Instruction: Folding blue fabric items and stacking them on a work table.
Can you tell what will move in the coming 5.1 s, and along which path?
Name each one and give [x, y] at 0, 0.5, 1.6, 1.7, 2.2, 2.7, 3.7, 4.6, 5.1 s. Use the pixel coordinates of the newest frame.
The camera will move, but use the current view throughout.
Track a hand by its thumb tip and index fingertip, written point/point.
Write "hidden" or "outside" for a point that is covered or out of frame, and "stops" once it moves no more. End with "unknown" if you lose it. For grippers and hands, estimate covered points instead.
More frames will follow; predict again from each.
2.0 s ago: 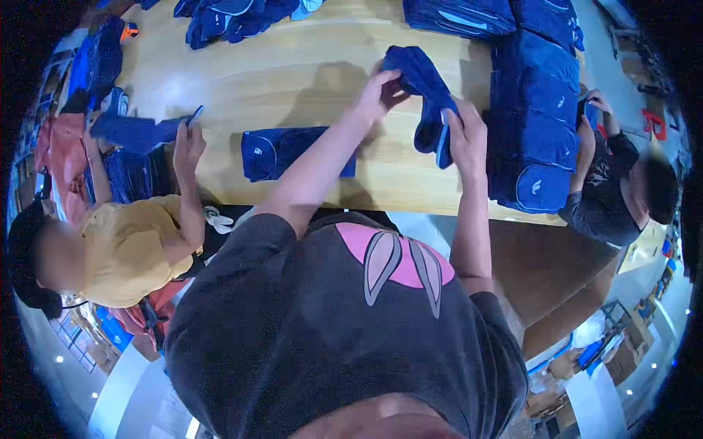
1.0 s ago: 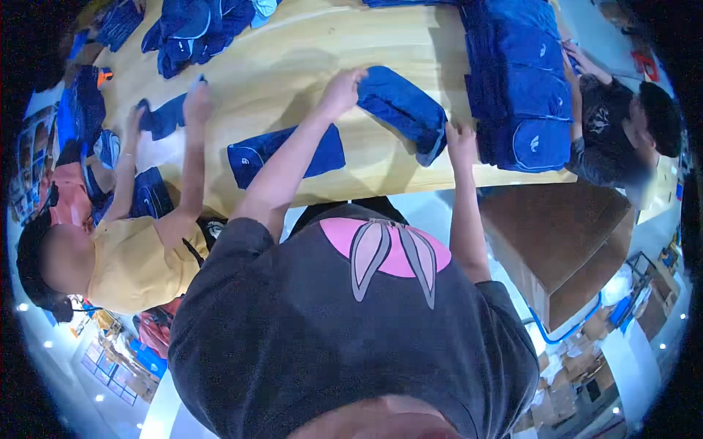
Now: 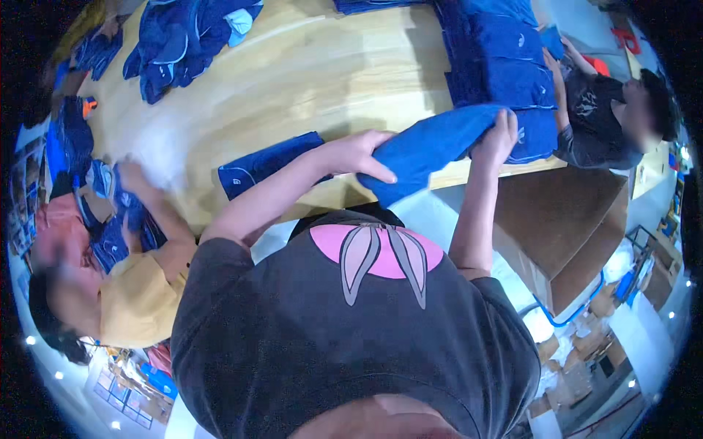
blue fabric piece with light blue lining: [431, 148] [404, 123] [362, 95] [364, 94] [367, 95] [338, 82] [371, 92] [303, 160] [313, 180]
left hand: [390, 181]/[406, 151] [383, 125]/[381, 93] [260, 59]/[256, 47] [257, 60]/[246, 55] [276, 58]/[263, 59] [263, 52]/[261, 49] [338, 78]/[334, 65] [268, 176]/[257, 167] [281, 193]/[266, 174]
right hand: [500, 112]/[492, 109] [448, 117]/[436, 117] [460, 147]/[460, 147] [460, 159]/[463, 159] [466, 162]/[463, 162] [353, 88]/[352, 87] [404, 107]/[403, 105] [355, 140]/[364, 130] [352, 171]/[358, 150]

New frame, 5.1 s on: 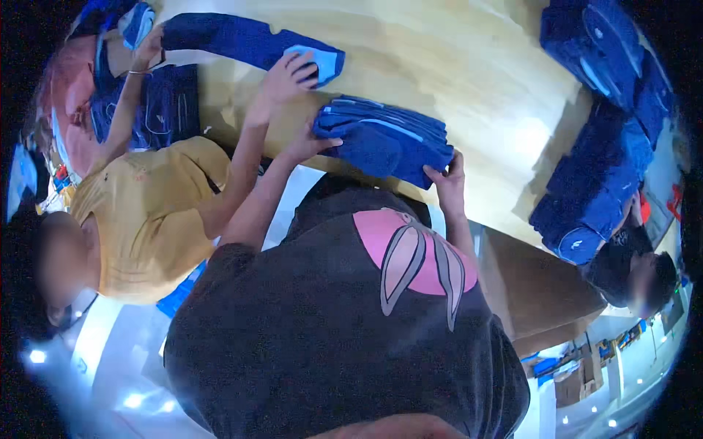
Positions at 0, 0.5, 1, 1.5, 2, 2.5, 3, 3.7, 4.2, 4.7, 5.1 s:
blue fabric piece with light blue lining: [381, 149] [371, 184] [371, 186] [364, 181] [360, 172] [369, 171] [351, 167] [365, 151] [374, 151] [375, 142] [367, 127]
stack of folded blue fabric pieces: [382, 125] [387, 137] [403, 139] [398, 162] [389, 155] [398, 154] [378, 148] [381, 138] [387, 141] [384, 133] [375, 117]
left hand: [339, 142]/[330, 111] [332, 160]/[325, 129] [344, 68]/[344, 60] [311, 143]/[313, 132] [318, 136]/[321, 124] [342, 142]/[352, 127] [307, 126]/[309, 122] [303, 140]/[307, 120] [313, 146]/[317, 124] [311, 139]/[316, 118] [315, 127]/[320, 105]
right hand: [426, 166]/[442, 149] [431, 185]/[442, 167] [451, 187]/[450, 181] [447, 194]/[449, 183] [437, 187]/[438, 177] [434, 184]/[436, 176] [426, 189]/[431, 180] [401, 192]/[430, 171] [404, 199]/[428, 180] [418, 188]/[433, 168] [429, 156]/[439, 147]

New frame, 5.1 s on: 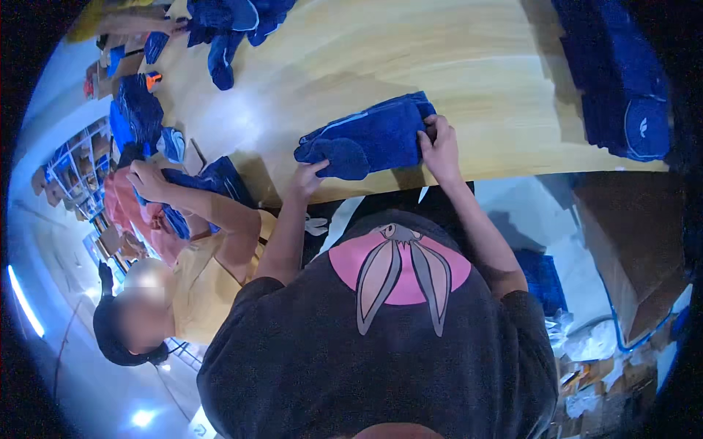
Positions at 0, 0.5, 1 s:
blue fabric piece with light blue lining: [368, 143] [383, 135] [405, 129]
stack of folded blue fabric pieces: [366, 131] [379, 128] [401, 123]
left hand: [326, 164]/[324, 145] [342, 157]/[343, 148] [255, 29]/[262, 30]
right hand: [419, 135]/[426, 123] [413, 127]/[432, 101] [450, 110]/[465, 81]

